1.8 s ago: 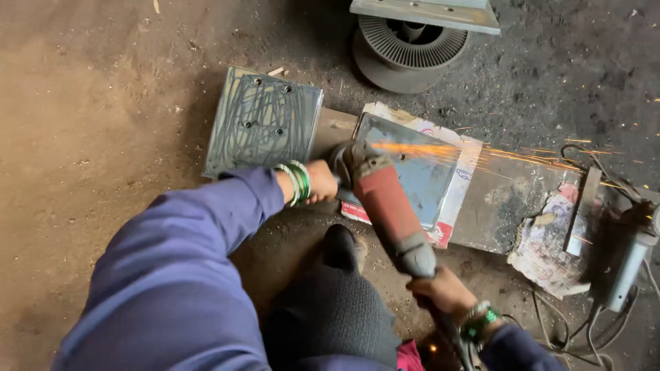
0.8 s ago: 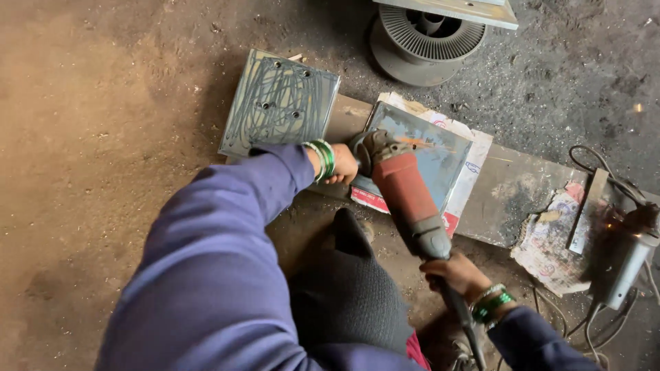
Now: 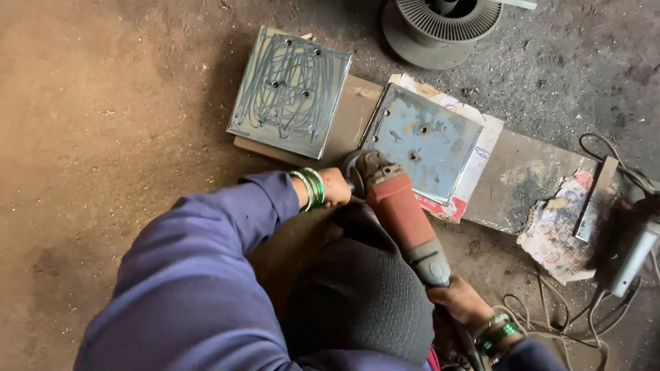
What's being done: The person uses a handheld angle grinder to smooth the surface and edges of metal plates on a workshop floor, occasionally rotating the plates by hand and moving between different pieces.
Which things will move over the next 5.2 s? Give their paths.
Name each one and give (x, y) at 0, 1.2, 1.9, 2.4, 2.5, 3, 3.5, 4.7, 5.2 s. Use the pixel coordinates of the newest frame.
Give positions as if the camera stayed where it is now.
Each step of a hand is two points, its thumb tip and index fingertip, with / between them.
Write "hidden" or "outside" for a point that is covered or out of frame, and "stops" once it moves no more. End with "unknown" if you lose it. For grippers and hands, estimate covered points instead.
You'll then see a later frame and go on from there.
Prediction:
red angle grinder: (400, 214) (512, 183) (505, 160) (461, 136) (474, 141) (466, 133) (459, 131) (539, 235) (543, 237)
blue-grey metal plate with holes: (422, 142) (422, 142) (422, 142) (422, 142) (422, 142) (422, 142) (422, 142) (436, 152) (440, 146)
left hand: (344, 203)/(336, 204) (451, 159)/(445, 161) (440, 155)/(432, 154) (399, 135)/(390, 137) (411, 140)/(401, 142) (401, 135)/(393, 136) (398, 134)/(389, 134) (470, 205)/(463, 207) (474, 213)/(466, 212)
right hand: (429, 293)/(431, 292) (522, 261)/(526, 269) (533, 235)/(539, 244) (496, 204)/(508, 217) (511, 213)/(522, 224) (501, 206)/(510, 216) (491, 204)/(499, 215) (549, 312)/(551, 315) (557, 319)/(561, 326)

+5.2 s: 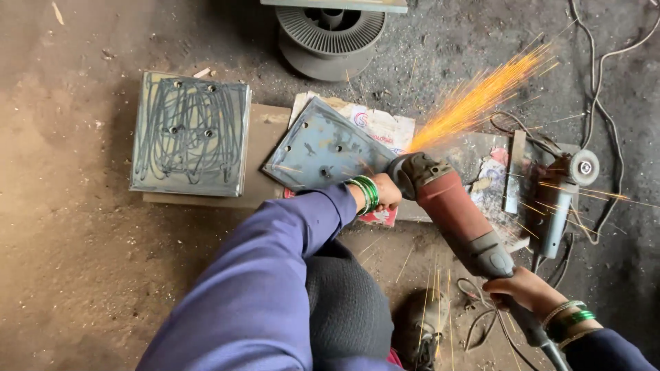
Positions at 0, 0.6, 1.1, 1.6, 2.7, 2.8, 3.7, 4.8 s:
red angle grinder: (454, 214) (429, 218) (402, 216) (394, 210) (373, 212) (371, 214) (370, 209) (367, 239)
left hand: (392, 206)/(385, 207) (369, 213)/(361, 215) (348, 207)/(341, 212) (337, 203)/(328, 208) (312, 194)/(309, 196) (313, 197)/(308, 199) (315, 196)/(308, 198) (301, 212)/(293, 219)
right hand: (482, 287)/(488, 292) (460, 293)/(465, 289) (432, 292)/(441, 295) (424, 282)/(433, 284) (384, 287)/(390, 290) (385, 292)/(389, 295) (387, 283)/(392, 287) (388, 313)/(394, 302)

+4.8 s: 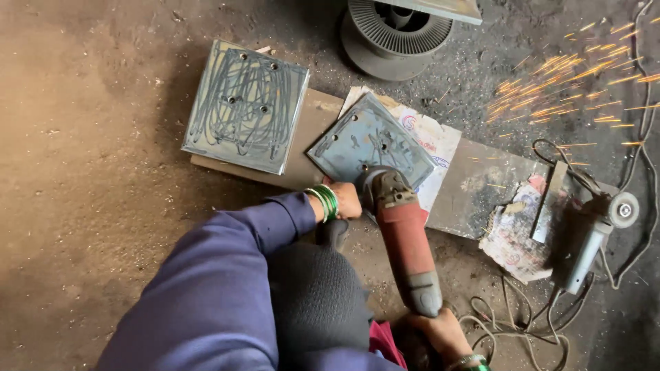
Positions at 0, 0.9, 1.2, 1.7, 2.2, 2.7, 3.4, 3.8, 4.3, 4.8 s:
red angle grinder: (404, 239) (400, 216) (399, 226) (399, 233) (383, 214) (382, 188) (405, 179) (405, 183) (429, 233) (382, 216)
left hand: (343, 199)/(334, 204) (348, 194)/(342, 199) (344, 206)/(334, 209) (344, 210)/(336, 213) (327, 203)/(320, 205) (322, 189)/(316, 192) (347, 169)/(341, 170) (347, 173)/(339, 176) (375, 201)/(368, 205) (323, 198)/(317, 201)
right hand: (411, 313)/(417, 304) (407, 295)/(411, 297) (408, 301)/(413, 303) (409, 312)/(415, 311) (406, 282)/(412, 287) (405, 262)/(412, 268) (421, 256)/(427, 261) (424, 256)/(430, 259) (430, 308)/(433, 303) (400, 296)/(403, 296)

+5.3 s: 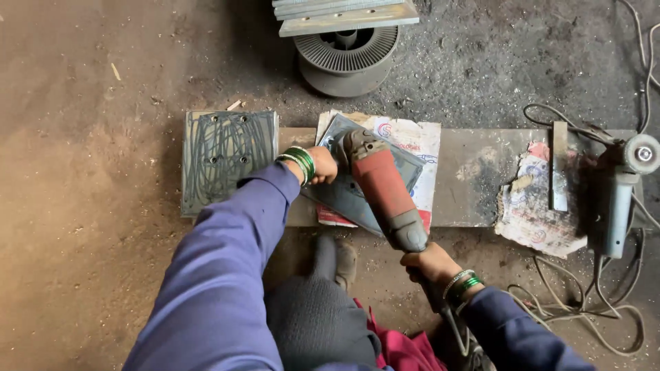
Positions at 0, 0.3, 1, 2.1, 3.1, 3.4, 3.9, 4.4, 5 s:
red angle grinder: (383, 188) (369, 257) (368, 252) (394, 255) (417, 230) (436, 258) (444, 244) (441, 237) (452, 207)
left hand: (329, 184)/(323, 182) (312, 241)/(305, 240) (313, 236)/(304, 238) (345, 240)/(337, 238) (364, 213)/(356, 215) (378, 234)/(369, 233) (388, 217)/(381, 223) (389, 211)/(381, 211) (397, 189)/(390, 189)
right hand: (404, 262)/(410, 265) (402, 335)/(404, 329) (401, 333)/(404, 330) (421, 339)/(428, 341) (432, 311)/(436, 318) (446, 344)/(449, 343) (453, 324)/(456, 328) (449, 319)/(453, 325) (460, 289)/(465, 298)

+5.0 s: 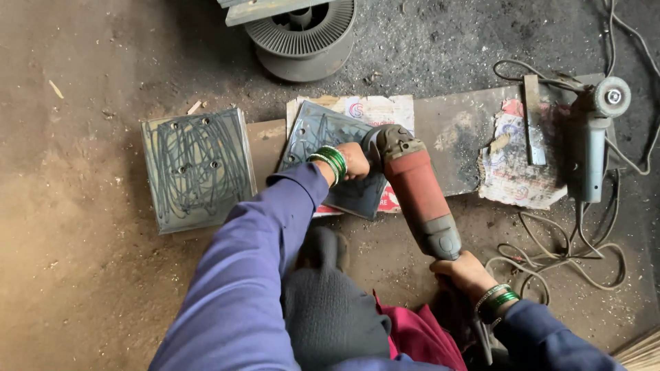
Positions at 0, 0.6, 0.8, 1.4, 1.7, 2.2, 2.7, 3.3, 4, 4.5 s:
red angle grinder: (417, 189) (366, 200) (399, 243) (379, 276) (398, 281) (400, 252) (402, 275) (405, 273) (398, 260) (386, 240)
left hand: (359, 179)/(352, 180) (313, 205)/(305, 210) (337, 239)/(327, 243) (329, 278)/(315, 266) (343, 277)/(327, 267) (341, 258)/(321, 247) (347, 275)/(330, 262) (352, 266)/(331, 258) (344, 254)/(321, 248) (335, 247)/(320, 244)
right hand: (435, 270)/(441, 278) (397, 272)/(405, 272) (359, 250)/(368, 248) (329, 290)/(334, 278) (369, 290)/(372, 276) (435, 327)/(441, 313) (442, 352)/(447, 338) (444, 353)/(444, 339) (435, 336)/(440, 321) (448, 303)/(455, 293)

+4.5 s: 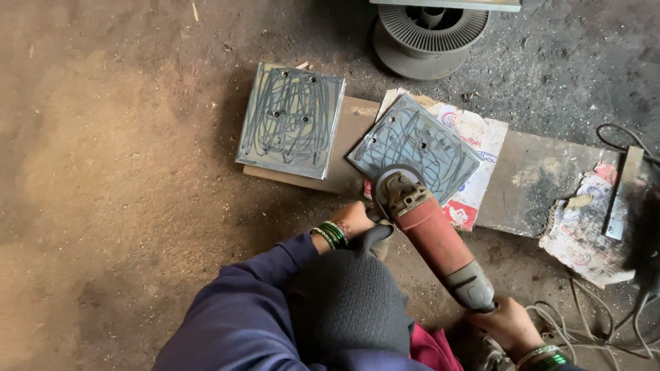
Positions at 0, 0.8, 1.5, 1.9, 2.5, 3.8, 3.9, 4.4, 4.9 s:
red angle grinder: (433, 237) (415, 207) (407, 204) (411, 204) (471, 277) (458, 286) (440, 273) (436, 261) (430, 240)
left hand: (384, 224)/(367, 218) (361, 208)/(349, 208) (354, 209)/(345, 207) (357, 209)/(347, 207) (412, 259)/(398, 249) (403, 257)/(388, 248) (385, 249)/(376, 242) (378, 239)/(374, 238) (377, 221)/(373, 220)
right hand: (473, 317)/(482, 312) (457, 278)/(470, 287) (451, 274)/(464, 282) (451, 276)/(460, 281) outside/(516, 370) outside (473, 361)/(485, 353) (470, 350)/(487, 349) (464, 323)/(475, 325)

